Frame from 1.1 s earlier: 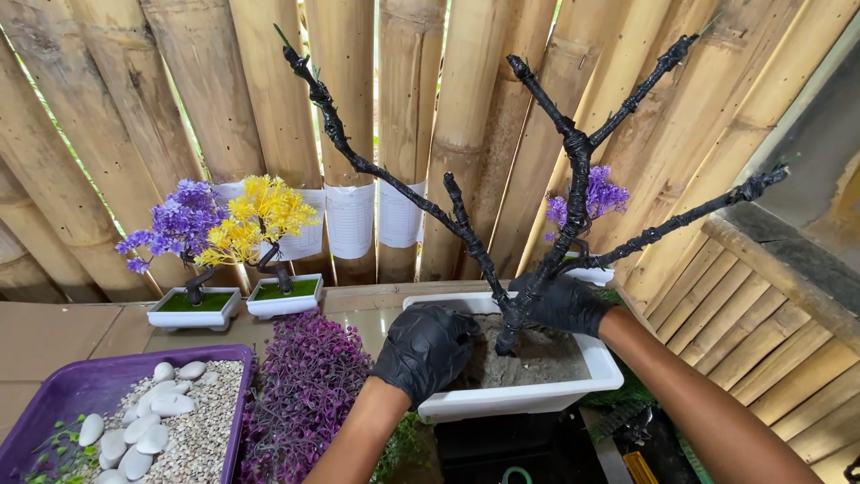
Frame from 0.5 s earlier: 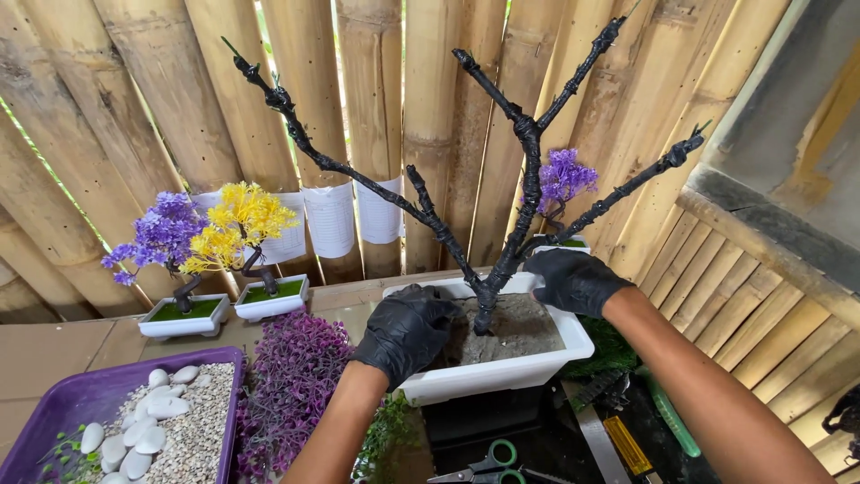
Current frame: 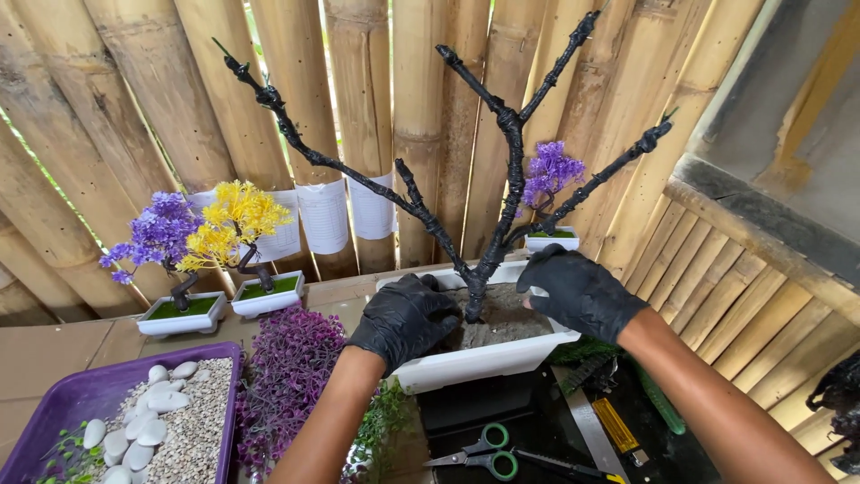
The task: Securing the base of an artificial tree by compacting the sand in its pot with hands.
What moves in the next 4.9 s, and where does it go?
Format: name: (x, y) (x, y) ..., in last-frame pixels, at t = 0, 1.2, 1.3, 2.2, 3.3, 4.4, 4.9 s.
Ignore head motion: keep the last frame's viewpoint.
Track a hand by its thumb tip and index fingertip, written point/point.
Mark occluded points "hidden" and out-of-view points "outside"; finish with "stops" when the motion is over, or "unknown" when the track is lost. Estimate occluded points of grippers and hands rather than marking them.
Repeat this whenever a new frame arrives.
left hand: (455, 322)/(460, 304) (463, 317)/(469, 297) (464, 320)/(472, 298) (444, 303)/(440, 298) (435, 294)/(434, 278) (437, 292)/(439, 274) (437, 303)/(439, 287)
right hand: (522, 302)/(519, 275) (500, 292)/(492, 273) (526, 293)/(522, 273) (546, 367)/(553, 366) (474, 277)/(478, 275) (467, 258)/(466, 254) (477, 271)/(478, 247)

